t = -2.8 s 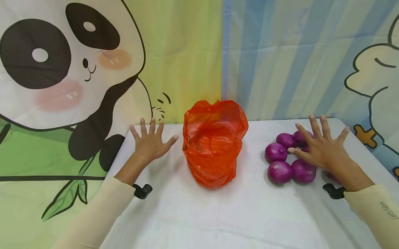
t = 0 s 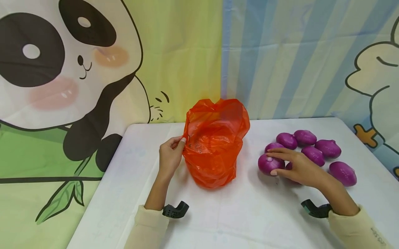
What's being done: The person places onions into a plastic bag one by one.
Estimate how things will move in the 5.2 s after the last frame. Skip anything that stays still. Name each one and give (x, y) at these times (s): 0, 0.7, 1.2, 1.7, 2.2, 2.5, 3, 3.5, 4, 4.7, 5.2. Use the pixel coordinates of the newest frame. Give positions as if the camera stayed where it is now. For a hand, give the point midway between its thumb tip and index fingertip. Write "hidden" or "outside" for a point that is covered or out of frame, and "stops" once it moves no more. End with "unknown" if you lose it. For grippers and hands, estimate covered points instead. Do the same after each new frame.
red plastic bag: (214, 145) (216, 145) (218, 146) (222, 148) (222, 151) (223, 151) (224, 151) (225, 152) (225, 153) stops
purple onion: (271, 164) (257, 139) (244, 120) (223, 111) (215, 112) (214, 111) (212, 113) (211, 132) (212, 141) (214, 148) (214, 148)
left hand: (183, 138) (187, 139) (188, 140) (193, 140) (195, 141) (197, 142) (198, 142) (194, 140) stops
right hand: (269, 165) (260, 139) (245, 119) (223, 110) (216, 108) (214, 107) (212, 110) (208, 130) (209, 140) (210, 148) (212, 141)

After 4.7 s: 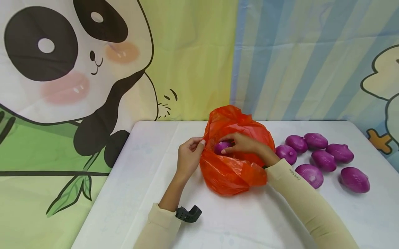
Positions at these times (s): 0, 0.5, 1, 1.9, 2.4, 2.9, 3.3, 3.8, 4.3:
purple onion: (309, 176) (309, 176) (309, 176) (309, 176) (309, 176) (309, 176) (309, 176) (324, 180) (321, 183)
left hand: (204, 140) (203, 140) (199, 140) (195, 138) stops
right hand: (218, 148) (221, 141) (228, 144) (270, 148) (289, 156) (305, 164) (311, 169) (308, 174) (308, 177)

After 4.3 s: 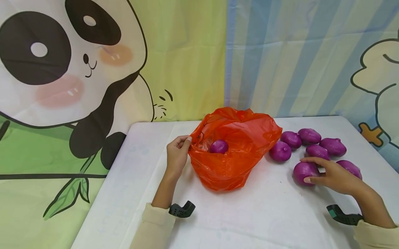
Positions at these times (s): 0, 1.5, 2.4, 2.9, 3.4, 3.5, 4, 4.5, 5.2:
purple onion: (306, 174) (303, 165) (290, 144) (287, 138) (286, 127) (284, 126) (274, 121) (263, 113) (240, 111)
right hand: (302, 172) (304, 161) (294, 140) (290, 134) (290, 122) (289, 121) (279, 116) (268, 109) (244, 107)

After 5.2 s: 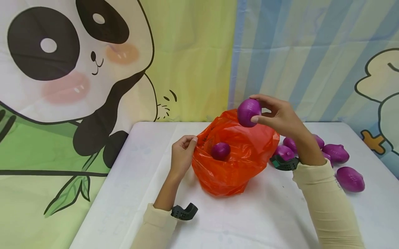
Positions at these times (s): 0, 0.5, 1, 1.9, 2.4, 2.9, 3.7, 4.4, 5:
purple onion: (249, 113) (235, 124) (229, 135) (230, 145) (234, 148) hidden hidden (253, 151) (253, 151)
right hand: (250, 109) (234, 120) (227, 132) (225, 142) (226, 142) (227, 143) (233, 143) (242, 143) (255, 143)

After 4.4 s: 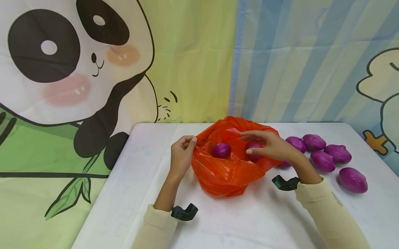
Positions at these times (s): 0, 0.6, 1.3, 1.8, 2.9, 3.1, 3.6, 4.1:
purple onion: (285, 162) (285, 162) (285, 162) (285, 162) (285, 162) (285, 162) (293, 161) (293, 160)
right hand: (243, 144) (257, 144) (282, 138) (287, 139) (285, 150) (284, 152) (280, 157) (281, 156)

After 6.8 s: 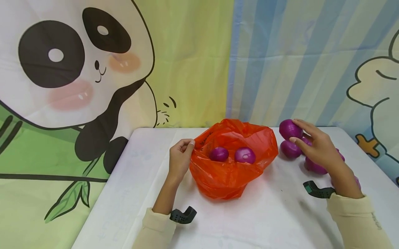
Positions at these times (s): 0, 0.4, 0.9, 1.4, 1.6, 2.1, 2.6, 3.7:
purple onion: (291, 129) (286, 124) (275, 117) (260, 112) (254, 113) (244, 113) (231, 124) (223, 148)
right hand: (291, 130) (287, 125) (277, 118) (261, 113) (256, 113) (245, 113) (232, 122) (223, 146)

